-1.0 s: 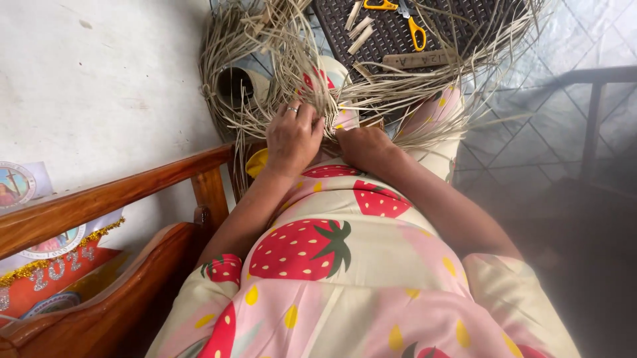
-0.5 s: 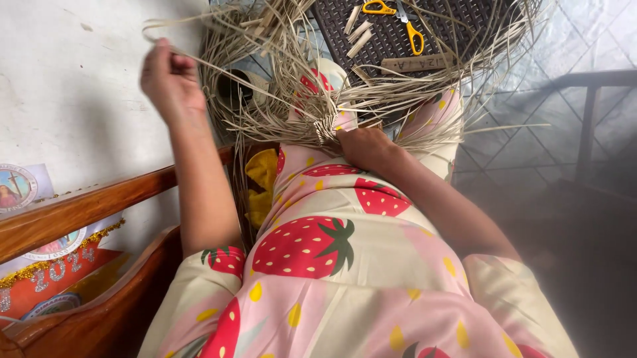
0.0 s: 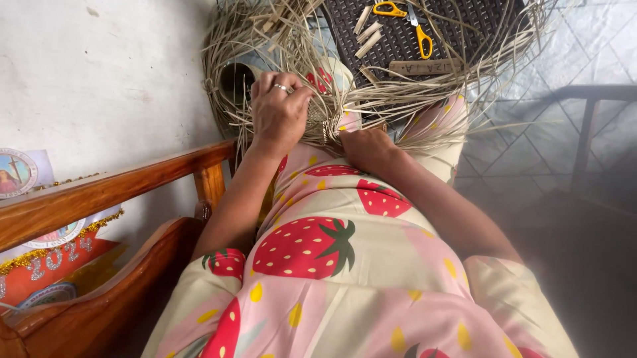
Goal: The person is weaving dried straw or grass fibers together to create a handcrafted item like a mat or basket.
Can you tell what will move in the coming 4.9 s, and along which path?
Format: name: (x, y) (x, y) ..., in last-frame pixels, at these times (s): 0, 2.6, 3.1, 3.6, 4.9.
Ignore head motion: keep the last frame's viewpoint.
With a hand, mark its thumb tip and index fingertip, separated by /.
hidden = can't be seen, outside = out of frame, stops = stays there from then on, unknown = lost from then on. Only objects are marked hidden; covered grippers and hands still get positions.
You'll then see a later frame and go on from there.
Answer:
partly woven straw piece with long loose strands: (326, 121) (324, 110) (330, 102) stops
right hand: (352, 145)/(348, 143) (325, 99)/(324, 99) (345, 82)/(346, 88) (339, 88)/(341, 90) (331, 93)/(336, 102)

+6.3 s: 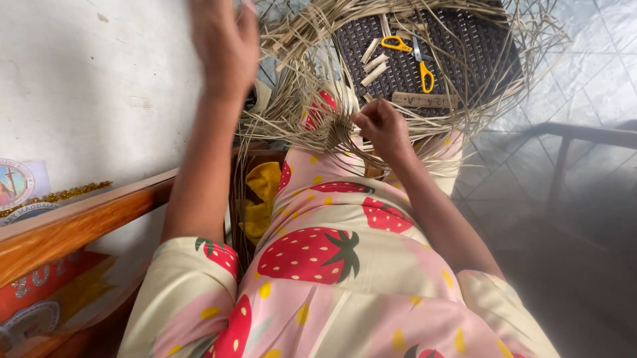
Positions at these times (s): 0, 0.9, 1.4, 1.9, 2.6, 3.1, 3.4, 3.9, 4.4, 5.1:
left hand: outside (342, 145)/(333, 141) (342, 147)/(341, 139) (342, 147)/(339, 143) (331, 138)/(316, 152) (337, 142)/(336, 141) (334, 145)/(332, 148) (348, 153)/(329, 156) (334, 147)/(312, 146) (342, 134)/(332, 121)
right hand: (355, 118)/(361, 115) (339, 124)/(340, 125) (339, 112)/(341, 112) (331, 87)/(335, 92) (332, 91)/(341, 99) (327, 96)/(332, 96) (314, 103)/(319, 106) (301, 18)/(304, 28) (324, 174)/(347, 169) (333, 151)/(337, 153)

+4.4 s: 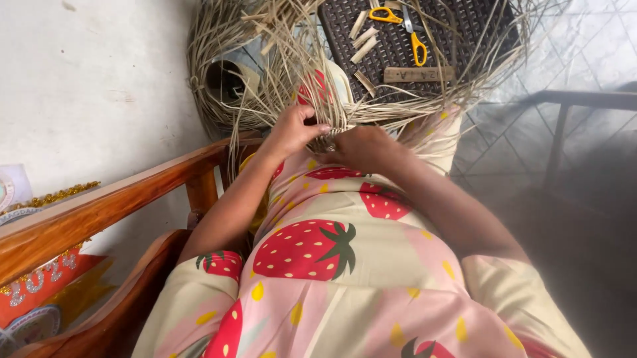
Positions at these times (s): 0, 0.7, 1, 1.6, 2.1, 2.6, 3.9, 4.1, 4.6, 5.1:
partly woven straw piece with long loose strands: (328, 125) (323, 107) (322, 109) (321, 97) (324, 92) (337, 109) (344, 97) (345, 99) (365, 99) (350, 99)
left hand: (327, 132)/(305, 132) (334, 118)/(324, 105) (316, 106)/(311, 100) (325, 88)/(313, 75) (337, 106)/(331, 85) (336, 115)/(325, 111) (355, 110)/(345, 109) (332, 105)/(307, 102) (360, 97)/(360, 98) (345, 94)/(350, 98)
right hand: (319, 160)/(342, 153) (327, 136)/(331, 137) (329, 136)/(330, 136) (326, 129)/(335, 113) (344, 104)/(344, 98) (369, 160)/(374, 123) (360, 94)/(362, 97) (361, 98)/(360, 96) (368, 100)/(372, 94) (536, 94)/(526, 84)

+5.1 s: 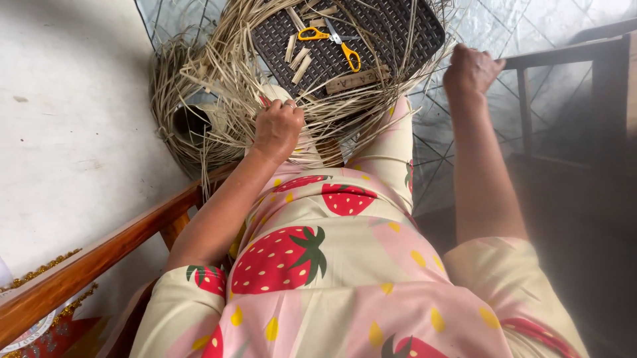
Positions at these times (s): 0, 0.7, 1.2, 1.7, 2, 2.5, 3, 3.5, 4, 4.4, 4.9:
partly woven straw piece with long loose strands: (297, 119) (305, 110) (301, 114) (273, 123) (275, 126) (271, 137) (274, 139) (276, 140) (282, 138) (283, 137) (289, 130)
left hand: (289, 117)/(294, 119) (300, 90)/(305, 90) (298, 104)/(311, 100) (256, 104)/(248, 116) (267, 121)/(255, 121) (279, 142)/(276, 135) (281, 146)/(277, 140) (284, 150)/(282, 147) (282, 153)/(276, 158) (281, 140)/(276, 149) (296, 125)/(274, 143)
right hand: (467, 74)/(456, 67) (317, 87)/(319, 95) (470, 58)/(469, 65) (352, 101)/(346, 102) (285, 157)/(285, 152) (261, 127)/(260, 119) (265, 126)/(267, 123) (276, 135)/(283, 134) (288, 51)/(287, 52) (301, 136)/(306, 133) (287, 157)/(296, 153)

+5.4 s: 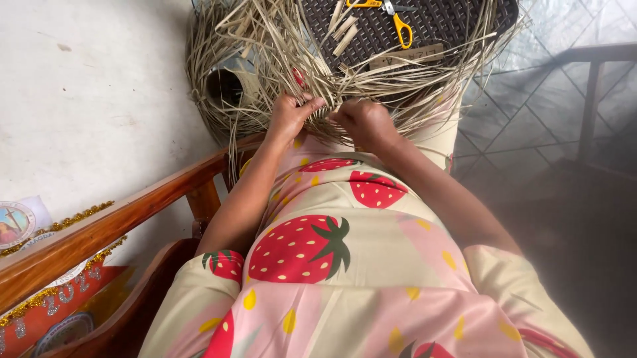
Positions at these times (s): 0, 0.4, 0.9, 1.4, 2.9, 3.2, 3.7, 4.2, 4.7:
partly woven straw piece with long loose strands: (324, 105) (324, 109) (325, 114) (331, 116) (331, 113) (333, 108) (338, 109) (331, 109) (331, 113)
left hand: (327, 98)/(317, 102) (334, 114)/(329, 114) (336, 121)/(327, 124) (341, 123)/(319, 124) (335, 127)/(323, 129) (334, 122)/(325, 126) (336, 118)/(321, 121) (339, 117)/(326, 120) (334, 128)/(315, 128)
right hand: (332, 117)/(341, 118) (328, 104)/(326, 92) (325, 74)/(327, 80) (351, 109)/(344, 109) (405, 48)/(401, 50) (505, 13)/outside (347, 117)/(355, 119) (339, 92)/(347, 99) (360, 64)/(351, 66)

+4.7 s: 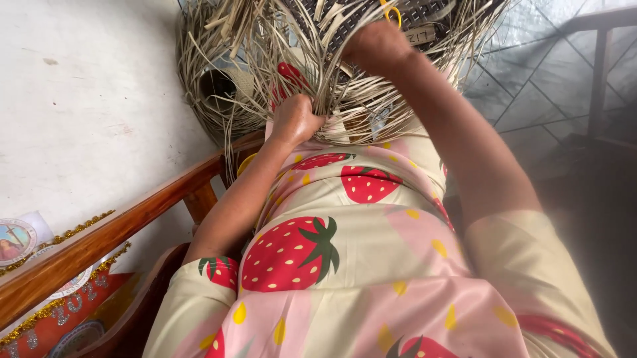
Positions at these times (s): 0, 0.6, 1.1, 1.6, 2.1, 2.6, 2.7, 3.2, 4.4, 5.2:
partly woven straw piece with long loose strands: (322, 105) (323, 108) (320, 115) (315, 105) (304, 108) (306, 100) (308, 100) (317, 94) (313, 114) (312, 117)
left hand: (326, 120)/(307, 122) (325, 115)/(315, 113) (318, 120)/(311, 117) (329, 117)/(321, 113) (288, 94)/(292, 96) (288, 76)/(282, 77) (257, 58)/(252, 61) (308, 97)/(295, 98) (310, 118)/(300, 120) (308, 122)/(307, 120)
right hand: (348, 51)/(339, 54) (343, 120)/(340, 109) (285, 109)/(300, 111) (326, 110)/(315, 108) (320, 105)/(319, 102) (323, 102)/(322, 100) (322, 102)/(322, 99) (330, 89)/(329, 85) (319, 113)/(317, 106) (314, 114)/(317, 110)

